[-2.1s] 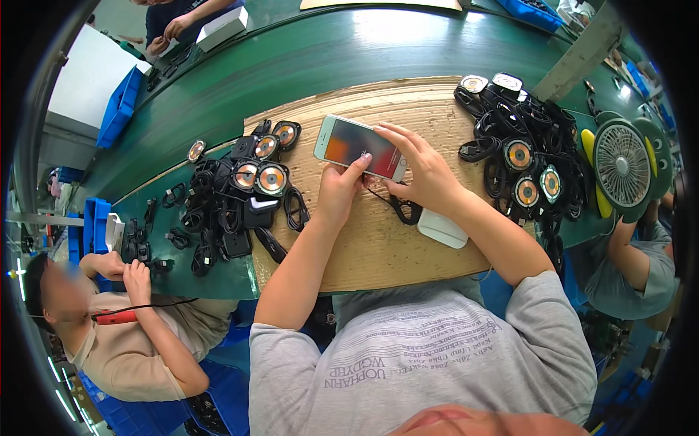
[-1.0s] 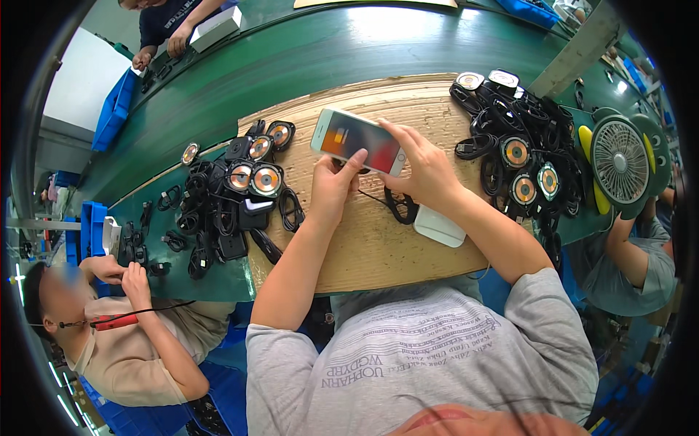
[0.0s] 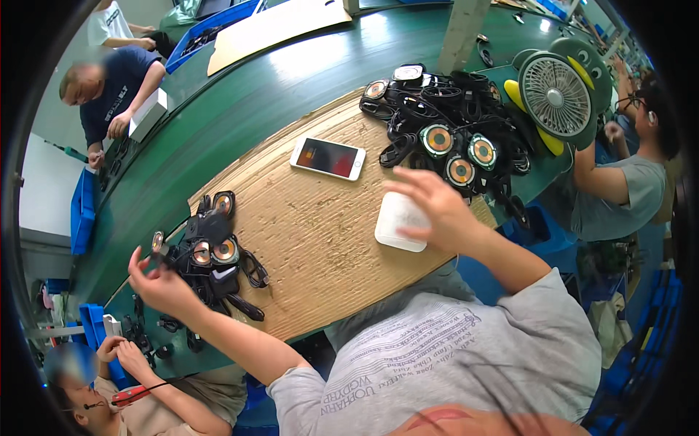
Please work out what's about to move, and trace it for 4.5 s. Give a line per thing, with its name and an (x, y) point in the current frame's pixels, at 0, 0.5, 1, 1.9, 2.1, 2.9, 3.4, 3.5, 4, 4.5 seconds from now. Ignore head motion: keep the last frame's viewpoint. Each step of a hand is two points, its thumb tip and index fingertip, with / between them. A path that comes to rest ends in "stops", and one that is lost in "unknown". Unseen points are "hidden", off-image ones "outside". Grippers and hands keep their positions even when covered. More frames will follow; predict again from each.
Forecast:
white USB power hub: (402, 221) (402, 221) (402, 221) (402, 221) (402, 221) (402, 221) (382, 227) (378, 228) (370, 235) (356, 269)
black wireless charger with cable: hidden hidden (316, 212) (228, 244) (236, 238) (245, 228) (254, 225) (258, 225) (259, 227) (243, 211)
black wireless charger with cable: (437, 140) (437, 140) (417, 139) (378, 139) (414, 120) stops
left hand: (156, 260)/(141, 249) (164, 249)/(147, 232) (284, 215)/(321, 216) (254, 218)/(256, 212) (281, 216)/(281, 213) (308, 215)/(313, 212) (333, 233)/(333, 230) (335, 233)/(334, 230) (334, 226)/(334, 207) (240, 212)/(256, 202)
right hand: (402, 225)/(387, 185) (418, 102)/(421, 93) (310, 191)/(301, 189) (407, 140)/(402, 133) (423, 137)/(417, 124) (334, 212)/(329, 197) (392, 257)/(372, 225) (388, 255)/(367, 227) (385, 260)/(367, 222) (354, 198)/(336, 161)

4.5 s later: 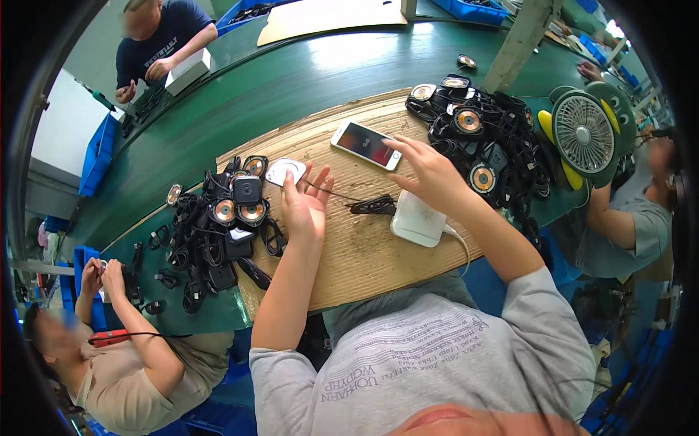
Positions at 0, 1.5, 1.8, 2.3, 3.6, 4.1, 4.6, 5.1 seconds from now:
white smartphone: (367, 146) (330, 174) (328, 173) (327, 175) (328, 175) (334, 173) (369, 150) (369, 151)
black wireless charger with cable: (285, 172) hidden hidden hidden hidden hidden (315, 188) (312, 192)
left hand: (283, 171)/(298, 167) (332, 177)/(331, 166) (327, 177)/(328, 168) (327, 177)/(328, 168) (330, 177)/(330, 168) (333, 174)/(333, 169) (360, 204)/(353, 197) (366, 236)/(365, 226)
right hand: (396, 180)/(388, 143) (365, 204)/(347, 150) (364, 203)/(345, 151) (364, 203)/(343, 154) (360, 206)/(342, 151) (364, 204)/(349, 149) (387, 178)/(387, 131) (414, 255)/(393, 210)

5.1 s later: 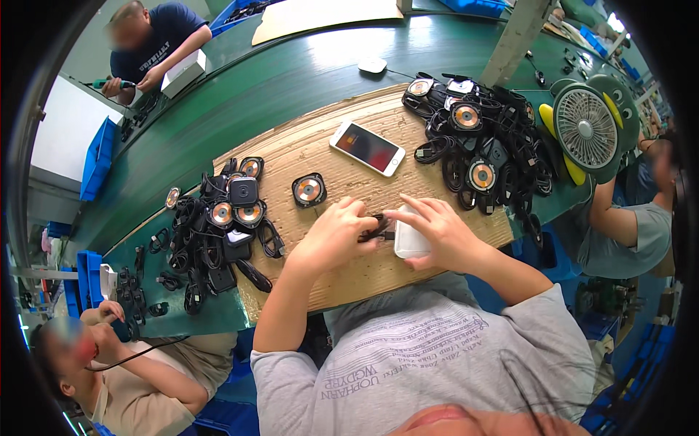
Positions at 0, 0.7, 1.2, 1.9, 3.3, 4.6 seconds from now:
white smartphone: (367, 148) (367, 148) (367, 148) (367, 148) (367, 148) (344, 141)
white USB power hub: (414, 231) (435, 216) (435, 216) (435, 216) (414, 218) (417, 225)
black wireless charger with cable: (309, 190) (173, 198) stops
black wireless charger with cable: (372, 65) (372, 69) (368, 124) (296, 163) (322, 180) (307, 173)
left hand: (364, 235)/(362, 225) (170, 214)/(148, 204) (360, 173)/(362, 163) (346, 172)/(342, 163) (379, 225)/(378, 207) (304, 172)/(315, 166)
right hand: (413, 255)/(391, 209) (413, 73)/(411, 67) (344, 107)/(348, 105) (369, 185)/(370, 180) (417, 244)/(397, 215) (357, 174)/(357, 142)

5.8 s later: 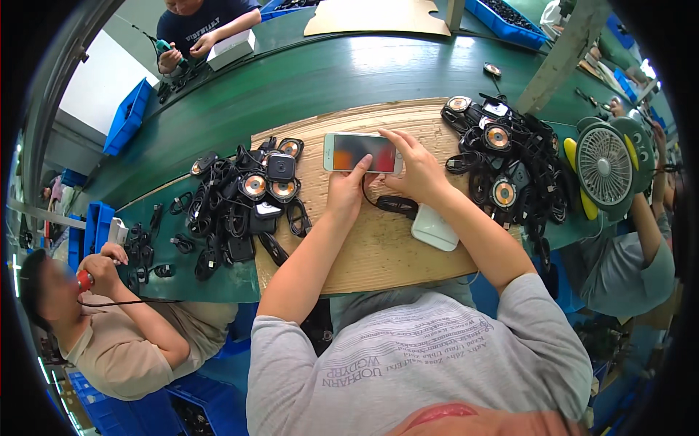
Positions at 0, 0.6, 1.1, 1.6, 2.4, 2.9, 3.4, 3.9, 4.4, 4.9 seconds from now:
white smartphone: (363, 154) (367, 149) (361, 156) (368, 153) (367, 152) (419, 127) (413, 145) stops
white USB power hub: (436, 226) (436, 226) (436, 226) (436, 226) (436, 226) (436, 226) (455, 214) (463, 220) stops
black wireless charger with cable: hidden hidden hidden hidden hidden (382, 157) (379, 133) (340, 134) (308, 136) (308, 136)
black wireless charger with cable: (493, 70) (493, 70) (493, 70) (493, 70) (493, 70) (493, 70) (493, 70) (446, 56) (438, 72) (359, 195)
left hand: (369, 159)/(366, 148) (373, 156)/(370, 146) (367, 158)/(362, 147) (373, 158)/(368, 146) (371, 155)/(366, 143) (370, 152)/(360, 152) (345, 155)/(350, 141) (338, 138)/(341, 117) (355, 161)/(339, 145) (398, 169)/(396, 162)
right hand: (393, 179)/(384, 132) (400, 173)/(402, 122) (397, 177)/(394, 127) (403, 176)/(401, 126) (399, 171)/(397, 122) (428, 152)/(441, 110) (452, 233)/(460, 183) (463, 73)/(459, 62) (422, 67)/(424, 64) (419, 162)/(421, 157)

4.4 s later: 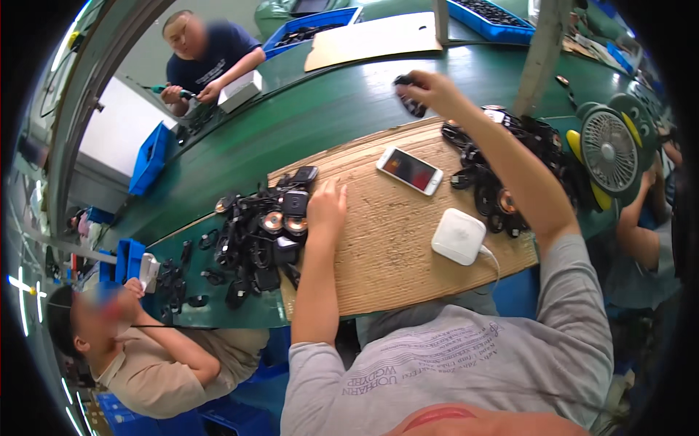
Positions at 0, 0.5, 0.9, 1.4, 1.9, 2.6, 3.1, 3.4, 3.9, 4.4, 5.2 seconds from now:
white USB power hub: (459, 237) (459, 237) (459, 237) (459, 237) (459, 237) (440, 226) (434, 223) (438, 222) (446, 233) (450, 236) (465, 239)
black wireless charger with cable: (410, 96) (365, 225) (344, 222) (366, 212) (338, 219) (356, 208) (345, 204) (343, 197) (358, 203) (371, 205) (366, 248)
left hand: (351, 190)/(335, 176) (388, 194)/(388, 187) (382, 194)/(379, 188) (384, 185)/(395, 193) (377, 189)/(384, 197) (409, 232)/(406, 224) (410, 229)/(406, 220) (407, 222)/(402, 213) (410, 229)/(409, 221) (419, 241)/(420, 231) (376, 235)/(395, 228)
right hand: (397, 92)/(400, 88) (405, 185)/(407, 180) (402, 195)/(406, 186) (431, 172)/(433, 174) (440, 236)/(435, 202) (439, 251)/(431, 219) (435, 246)/(417, 220) (437, 246)/(425, 206) (443, 244)/(430, 203) (449, 249)/(425, 210) (461, 260)/(459, 208)

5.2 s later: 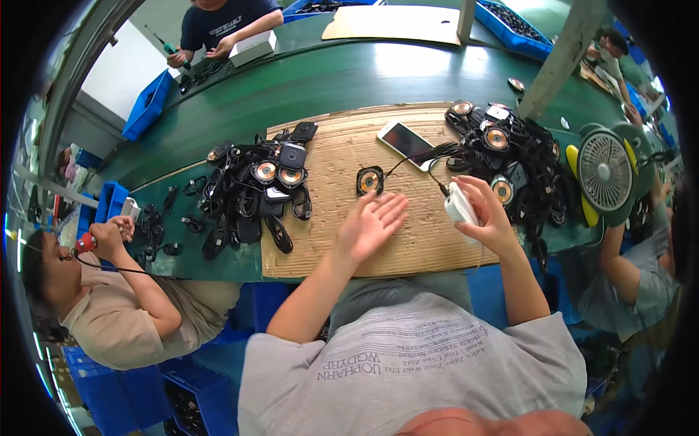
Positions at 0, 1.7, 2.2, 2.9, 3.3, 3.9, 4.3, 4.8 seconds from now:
white smartphone: (407, 145) (361, 141) (370, 147) (371, 150) (369, 148) (369, 146) (388, 132) (394, 139)
white USB power hub: (462, 207) (444, 202) stops
black wireless charger with cable: (370, 181) hidden hidden hidden hidden hidden (367, 167) (354, 166)
left hand: (371, 194)/(391, 192) (364, 145)/(365, 140) (369, 147)/(367, 139) (371, 150)/(369, 143) (369, 151)/(367, 144) (369, 151)/(368, 144) (366, 146)/(364, 152) (401, 203)/(391, 203)
right hand: (455, 229)/(458, 178) (382, 162)/(377, 126) (399, 169)/(389, 126) unknown

